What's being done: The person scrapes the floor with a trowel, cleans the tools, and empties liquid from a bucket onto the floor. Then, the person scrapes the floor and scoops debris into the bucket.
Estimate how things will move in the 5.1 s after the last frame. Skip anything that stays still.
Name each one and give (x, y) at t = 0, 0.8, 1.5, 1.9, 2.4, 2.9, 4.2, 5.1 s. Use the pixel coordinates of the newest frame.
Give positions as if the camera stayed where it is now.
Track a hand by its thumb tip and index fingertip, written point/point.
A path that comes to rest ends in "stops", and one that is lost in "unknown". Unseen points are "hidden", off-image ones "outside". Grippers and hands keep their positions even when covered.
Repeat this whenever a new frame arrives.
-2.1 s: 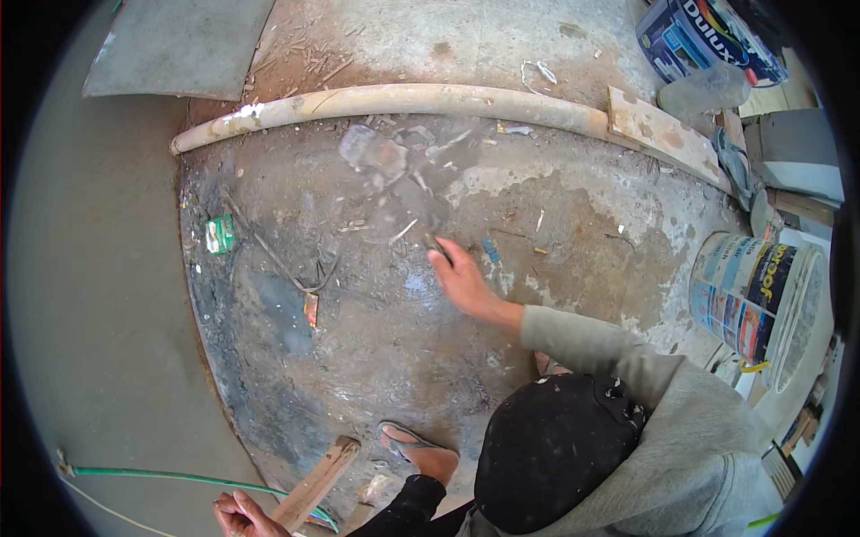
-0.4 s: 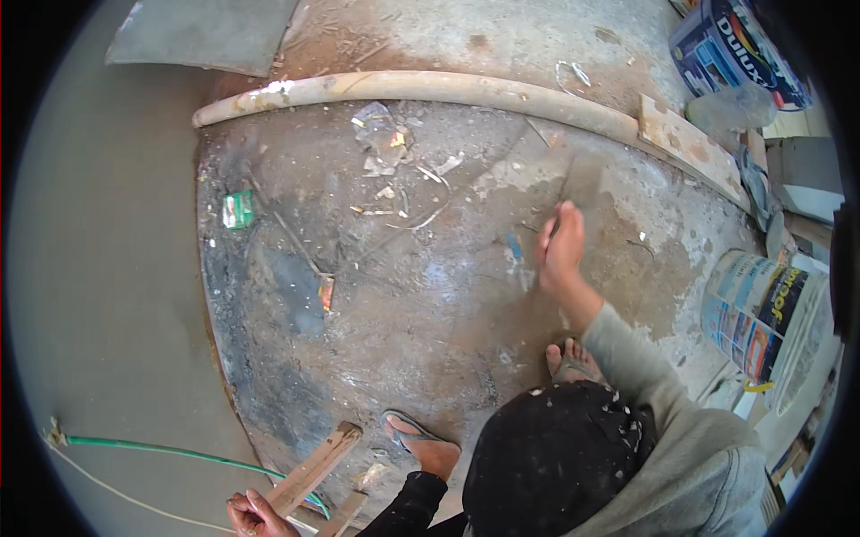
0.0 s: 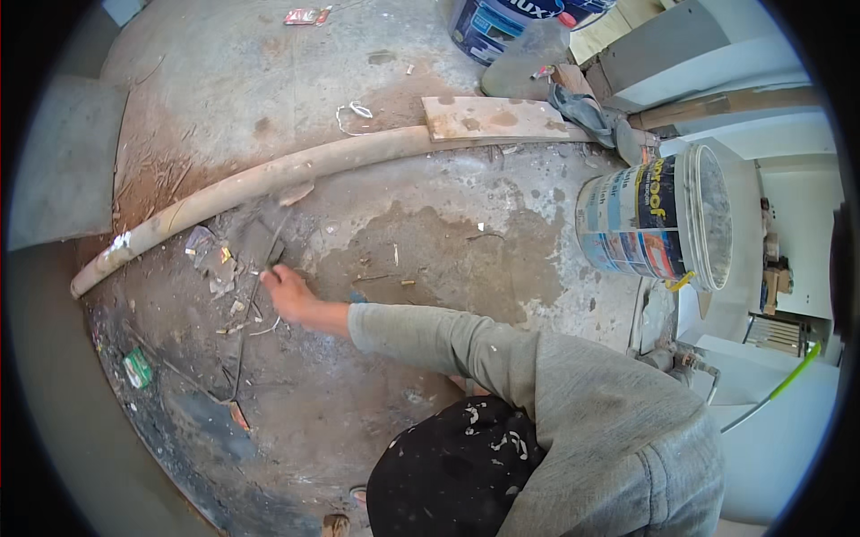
metal trowel with dark handle: (273, 250) (318, 201) (399, 202) (217, 311) (279, 224) (310, 217) (356, 273) (437, 369)
long thin bent wire: (239, 369) (239, 369) (245, 350) (237, 386) (246, 366) (243, 368) (243, 368) hidden
crumpled silvery wrapper: (296, 193) (144, 368) stops
right hand: (261, 274)/(269, 278) (336, 235)/(346, 226) (386, 237)/(384, 252) (239, 327)/(249, 340) (264, 245)/(259, 267) (297, 248)/(299, 272) (346, 316)/(350, 335) (436, 346)/(432, 329)

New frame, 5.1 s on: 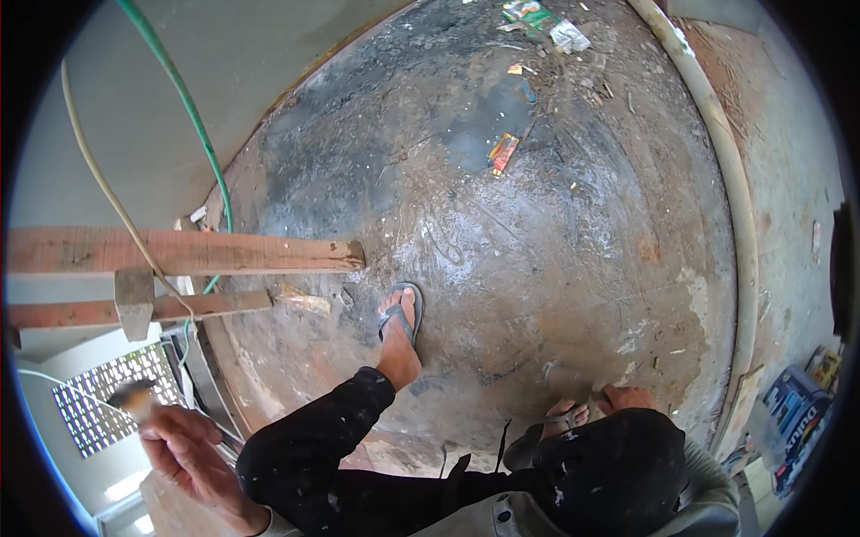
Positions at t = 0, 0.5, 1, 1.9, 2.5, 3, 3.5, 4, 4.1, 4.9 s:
metal trowel with dark handle: (578, 387) (573, 127) (505, 185) (642, 324) outside (646, 491) (586, 485) (607, 503) (612, 496) (621, 497)
long thin bent wire: hidden hidden (510, 247) (438, 227) stops
left hand: (170, 435)/(182, 430) (194, 471)/(203, 465) (204, 502)/(188, 480) (463, 480)/(414, 484) unknown
right hand: (606, 390)/(617, 382) (607, 136)/(614, 131) (552, 188)/(557, 173) (656, 369)/(665, 351) outside (617, 508)/(614, 505) (594, 482)/(587, 479) (584, 522)/(584, 515) (594, 517)/(598, 509) (607, 509)/(613, 506)

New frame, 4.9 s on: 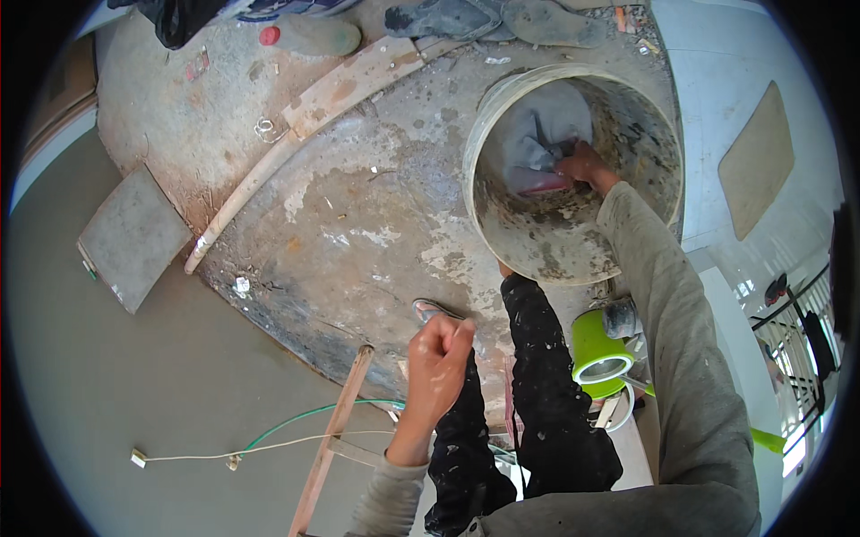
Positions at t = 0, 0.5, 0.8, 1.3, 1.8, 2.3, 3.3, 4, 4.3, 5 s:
metal trowel with dark handle: (544, 140) (592, 218) (578, 268) (557, 163) (504, 278) (456, 321) (433, 318) (397, 348) (394, 344) (385, 322)
red plastic scraper: (535, 180) (507, 194) (491, 224) (423, 264) (424, 287) (401, 314) (379, 306) (361, 323) (363, 318) (358, 332)
putty knife with green-tipped handle: hidden (553, 236) (519, 272) (439, 312) (434, 338) (419, 366) (392, 355) (367, 372) (367, 369) (363, 382)
left hand: (469, 323)/(453, 347) (544, 220)/(544, 223) (510, 247)/(506, 248) (438, 285)/(433, 277) (440, 306)/(425, 294) (431, 343)/(409, 320) (408, 340)/(390, 319) (385, 344)/(369, 324) (385, 345)/(369, 325) (383, 355)/(365, 324)
right hand: (558, 162)/(566, 143) (573, 250)/(567, 236) (576, 295)/(573, 276) (555, 193)/(567, 186) (537, 344)/(547, 316) (497, 372)/(511, 349) (443, 375)/(466, 364) (420, 367)/(442, 352) (422, 384)/(444, 373) (423, 365)/(447, 351)

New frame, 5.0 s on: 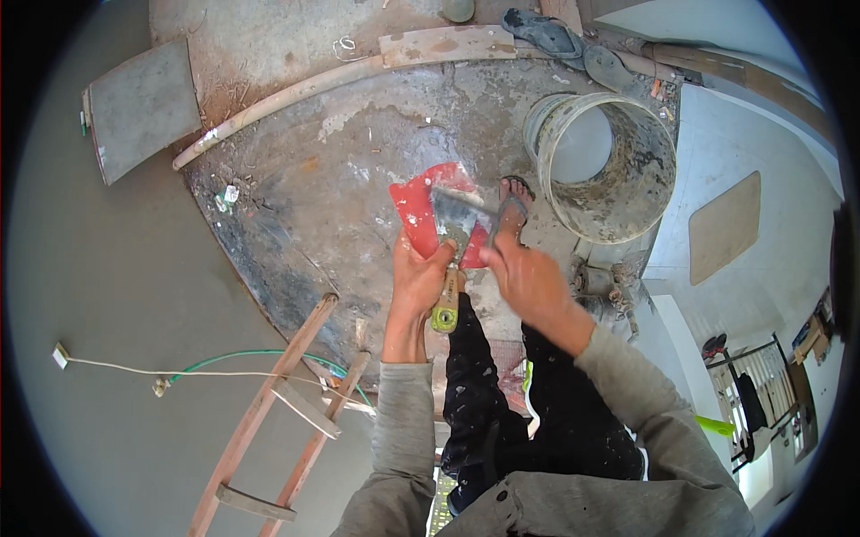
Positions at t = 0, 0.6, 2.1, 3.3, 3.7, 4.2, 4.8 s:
metal trowel with dark handle: (468, 208) (471, 220) (568, 164) (536, 150) (542, 148) (461, 206) (465, 199)
red plastic scraper: (435, 212) (417, 200) (464, 193) (481, 202) (468, 194) (467, 208) (482, 222)
putty knife with green-tipped handle: (451, 244) (437, 234) (464, 217) (425, 220) (425, 216) (428, 224) (445, 232)
left hand: (455, 237)/(443, 208) (436, 228)/(418, 207) (464, 235)/(418, 229) (433, 226)/(447, 229) (437, 223)/(449, 222) (440, 232)/(452, 238) (451, 245)/(462, 248)
right hand: (494, 251)/(512, 247) (476, 271)/(496, 269) (510, 229)/(533, 225) (525, 239)/(536, 213) (531, 222)/(550, 198) (478, 266)/(495, 262) (476, 274)/(491, 266)

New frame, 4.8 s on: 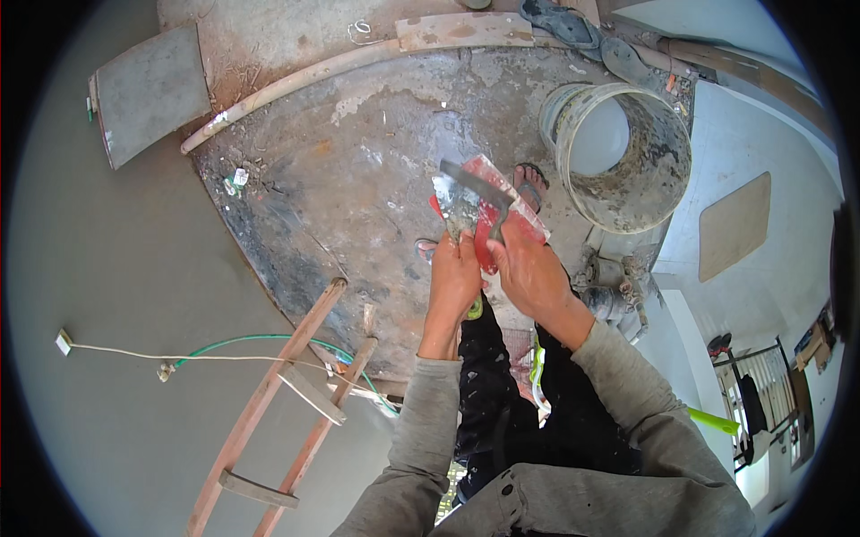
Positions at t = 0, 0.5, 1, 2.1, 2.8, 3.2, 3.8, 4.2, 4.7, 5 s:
metal trowel with dark handle: (478, 188) (510, 173) (533, 170) (699, 307) (676, 293) (682, 276) (677, 259) (693, 237) (691, 242) (685, 238)
red plastic scraper: (494, 212) (488, 229) (471, 210) (659, 281) (638, 271) (643, 255) (622, 234) (635, 219) (632, 220) (624, 222)
putty knife with green-tipped handle: (458, 222) (456, 236) (425, 232) (612, 159) (581, 165) (558, 55) outside outside outside outside
yellow sponge: hidden hidden hidden outside outside outside outside outside outside (463, 25)
left hand: (464, 234)/(474, 237) (468, 248)/(473, 251) (461, 249)/(451, 248) (602, 175)/(598, 166) (575, 184)/(568, 169) (564, 73)/(567, 42) outside outside outside (468, 32)/(470, 22)
right hand: (489, 263)/(504, 255) (514, 233)/(528, 232) (535, 224)/(546, 225) (670, 311)/(670, 310) (652, 300)/(650, 300) (657, 283)/(657, 280) (643, 263)/(643, 263) (656, 248)/(658, 248) (652, 251)/(655, 250) (646, 254)/(649, 254)

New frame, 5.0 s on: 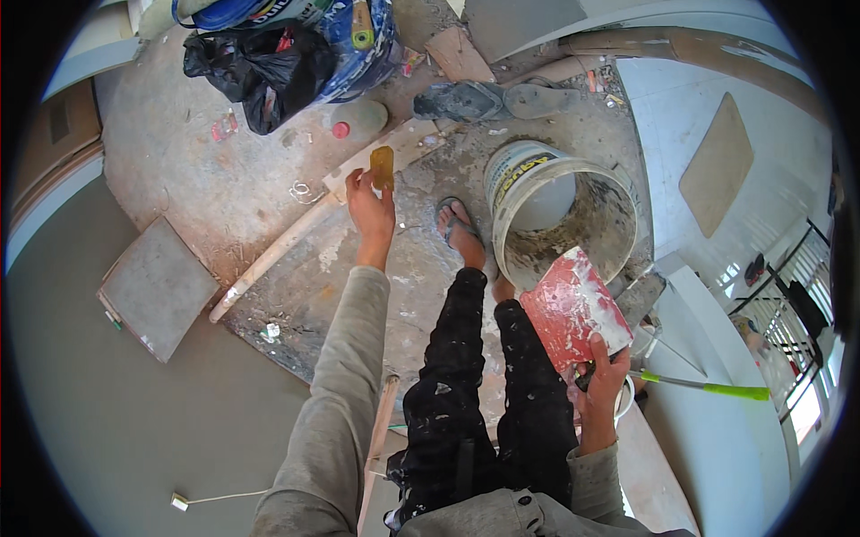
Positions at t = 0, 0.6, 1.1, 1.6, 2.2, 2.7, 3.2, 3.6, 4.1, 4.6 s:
metal trowel with dark handle: (640, 298) (616, 338) (659, 175) (654, 161) (485, 298) (389, 391) (405, 384) (398, 376) (333, 358) (283, 315)
white plastic paint bucket: (562, 219) (562, 219) (568, 199) (575, 176) (450, 320) (417, 414) (434, 412) (437, 418) stops
red plastic scraper: (575, 310) (551, 321) (513, 359) (521, 380) (487, 417) (489, 432) (489, 447) (468, 451) (391, 438) (371, 439)
left hand: (386, 183)/(383, 173) (532, 338)/(521, 313) (494, 371)/(480, 364) (508, 391)/(503, 388) (486, 423)/(484, 423) (499, 437)/(498, 438) (504, 444)/(502, 445) (488, 446)/(486, 446) (415, 443)/(412, 439) (398, 438)/(393, 435)
right hand: (599, 335)/(607, 327) (590, 333)/(597, 317) (641, 204)/(650, 201) (642, 194)/(640, 175) (494, 319)/(497, 296) (428, 400)/(416, 387) (433, 385)/(425, 378) (421, 376)/(415, 369) (332, 358)/(329, 354) (278, 315)/(275, 307)

